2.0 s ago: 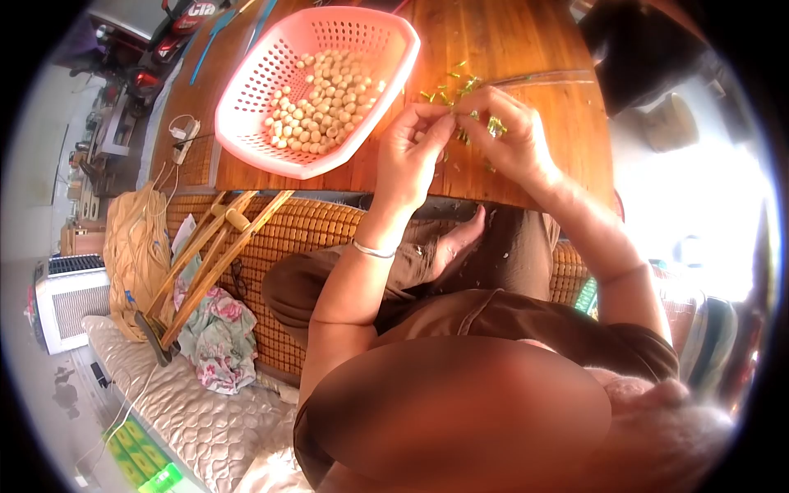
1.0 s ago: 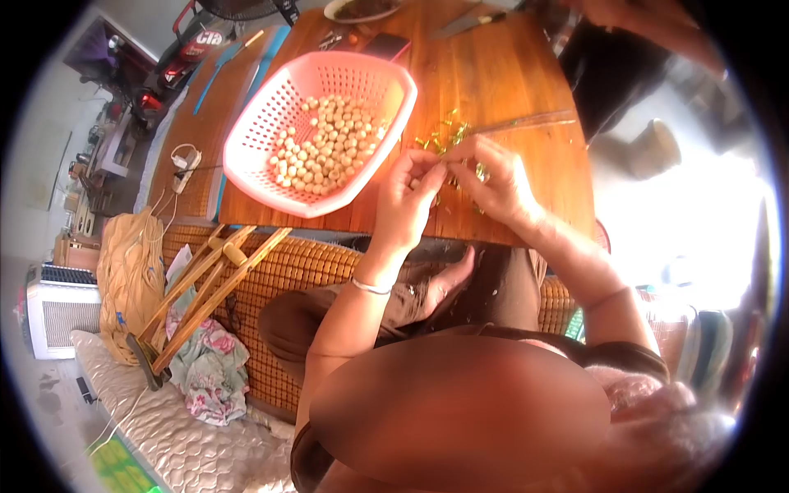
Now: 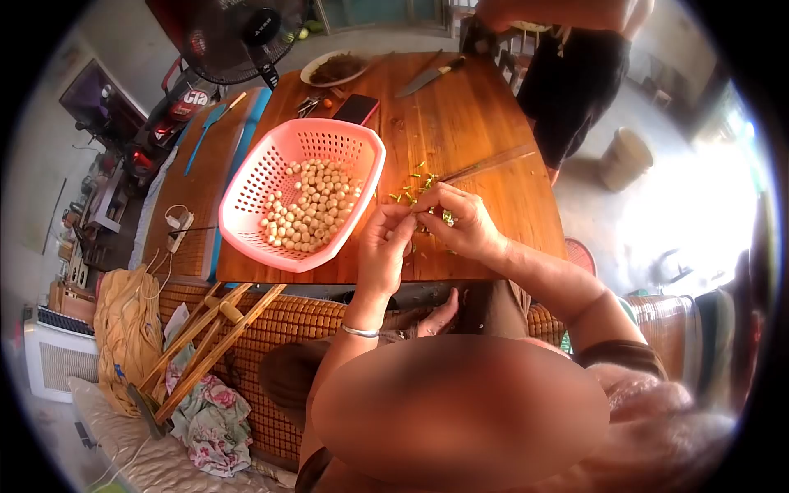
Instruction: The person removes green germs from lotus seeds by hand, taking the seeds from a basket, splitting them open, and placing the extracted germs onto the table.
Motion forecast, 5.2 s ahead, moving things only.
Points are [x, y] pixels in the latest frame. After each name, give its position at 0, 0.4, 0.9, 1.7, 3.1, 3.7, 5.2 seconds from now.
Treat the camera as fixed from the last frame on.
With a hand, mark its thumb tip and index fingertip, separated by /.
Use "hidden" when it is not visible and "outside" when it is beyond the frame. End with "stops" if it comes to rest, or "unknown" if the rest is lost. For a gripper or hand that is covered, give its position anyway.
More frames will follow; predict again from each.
right hand: [425, 217]/[420, 208] [425, 218]/[420, 208] [427, 217]/[421, 208] [424, 214]/[420, 205] [427, 217]/[427, 215] [428, 198]/[422, 199] [425, 208]/[428, 201]

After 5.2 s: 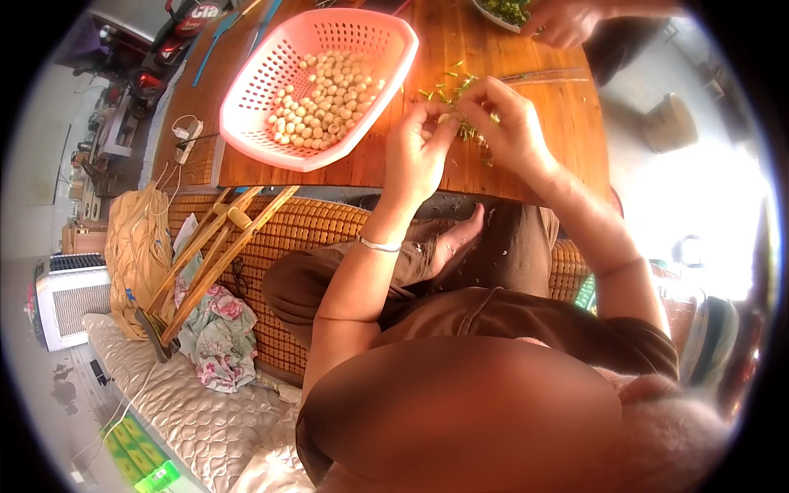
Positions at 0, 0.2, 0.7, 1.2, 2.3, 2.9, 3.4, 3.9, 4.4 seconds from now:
left hand: [456, 120]/[452, 115] [446, 115]/[447, 111] [384, 114]/[399, 134] [317, 72]/[306, 79] [452, 109]/[451, 101] [454, 113]/[449, 110] [455, 112]/[449, 110] [445, 112]/[449, 104] [451, 114]/[447, 112]
right hand: [463, 109]/[466, 102] [471, 97]/[471, 90] [473, 94]/[471, 86] [479, 89]/[479, 83] [469, 101]/[460, 102] [463, 102]/[457, 104] [462, 109]/[465, 106] [464, 103]/[465, 97] [460, 112]/[463, 107]

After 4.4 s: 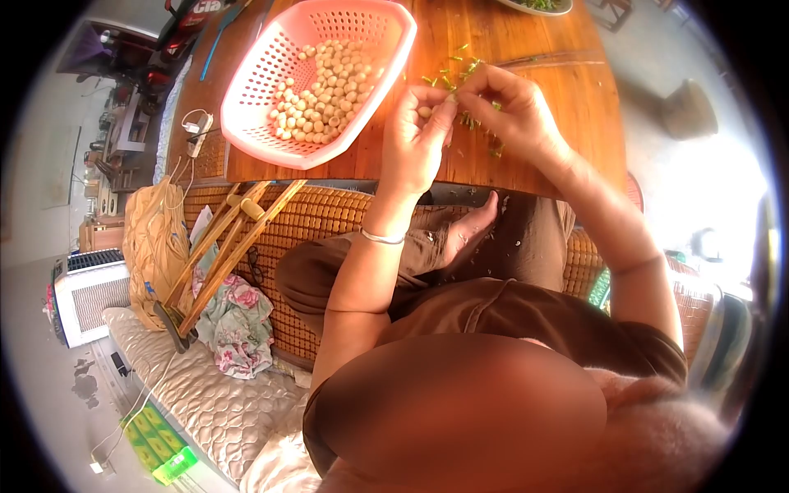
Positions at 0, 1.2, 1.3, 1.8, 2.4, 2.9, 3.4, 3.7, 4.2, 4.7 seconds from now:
right hand: [463, 101]/[467, 95] [473, 95]/[476, 89] [472, 96]/[475, 90] [469, 103]/[472, 94] [471, 93]/[472, 84] [470, 101]/[475, 94] [478, 85]/[474, 76] [475, 86]/[473, 79] [472, 88]/[467, 76] [463, 99]/[460, 86]

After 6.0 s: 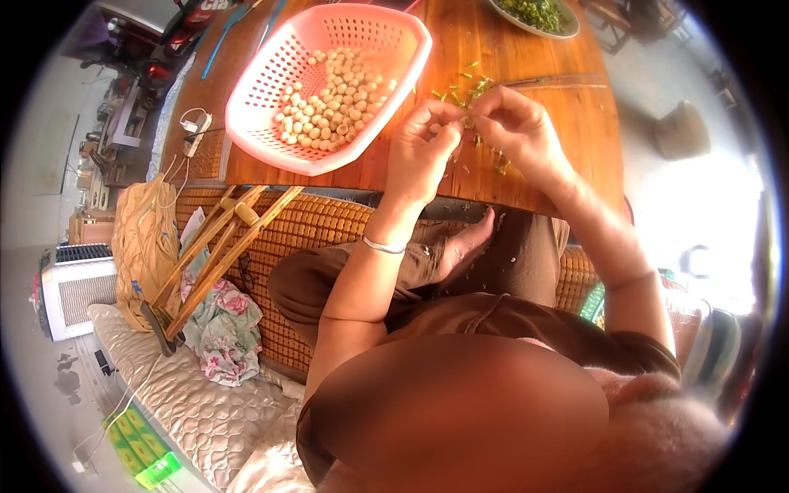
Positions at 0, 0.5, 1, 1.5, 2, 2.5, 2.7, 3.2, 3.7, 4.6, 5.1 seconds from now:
pale lotus seed: [467, 120] [467, 112] [474, 104] hidden hidden hidden hidden hidden hidden hidden hidden
pale lotus seed: hidden hidden hidden [466, 108] [464, 108] [468, 113] [469, 113] [458, 105] [445, 106] hidden hidden
left hand: [460, 121]/[460, 118] [450, 114]/[461, 105] [457, 113]/[459, 112] [466, 117]/[461, 113] [464, 116]/[461, 113] [468, 122]/[464, 120] [471, 122]/[466, 119] [453, 107]/[455, 101] [445, 103]/[450, 99] [455, 112]/[463, 118] [454, 113]/[465, 119]
right hand: [475, 121]/[477, 115] [483, 105]/[473, 103] [484, 101]/[482, 103] [479, 105]/[477, 107] [476, 111]/[474, 105] [478, 115]/[477, 109] [480, 114]/[481, 105] [493, 102]/[486, 95] [496, 88]/[494, 83] [511, 86]/[502, 102] [494, 91]/[481, 96]

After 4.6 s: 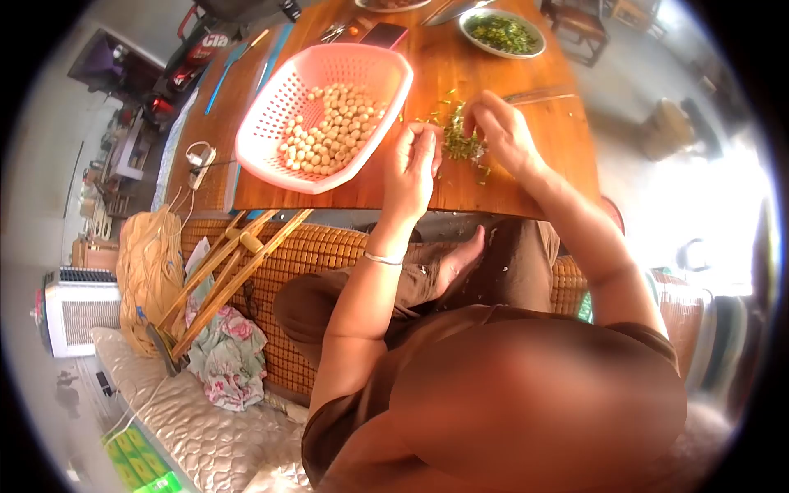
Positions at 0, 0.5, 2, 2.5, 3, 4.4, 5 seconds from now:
left hand: [435, 132]/[442, 136] [433, 132]/[443, 137] [341, 228]/[350, 209] [284, 120]/[284, 118] [301, 117]/[300, 112] [449, 145]/[439, 138] [450, 147]/[442, 139]
right hand: [481, 105]/[475, 120] [465, 110]/[455, 116] [625, 283]/[623, 287] [482, 96]/[478, 100] [486, 101]/[489, 103] [453, 137]/[453, 136] [456, 134]/[453, 134]

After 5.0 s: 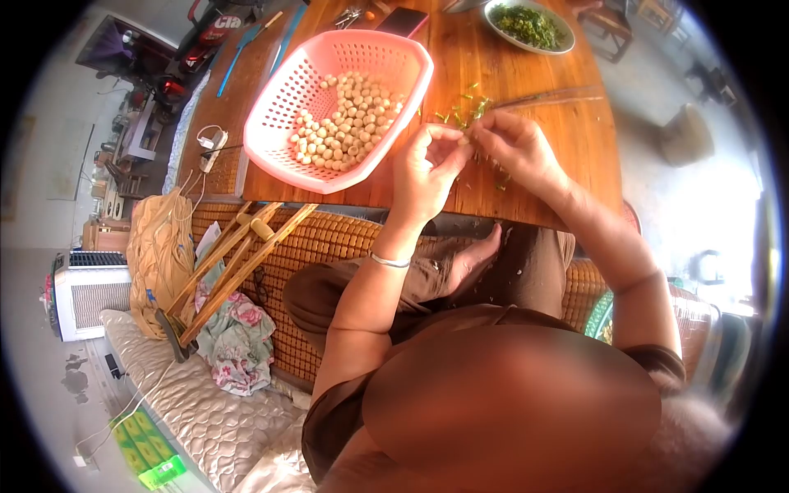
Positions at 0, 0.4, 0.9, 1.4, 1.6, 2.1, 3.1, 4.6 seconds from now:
right hand: [477, 135]/[474, 134] [477, 139]/[479, 133] [478, 139]/[480, 131] [484, 128]/[484, 122] [478, 140]/[480, 131] [482, 141]/[484, 135] [493, 129]/[489, 126] [477, 145]/[479, 137]

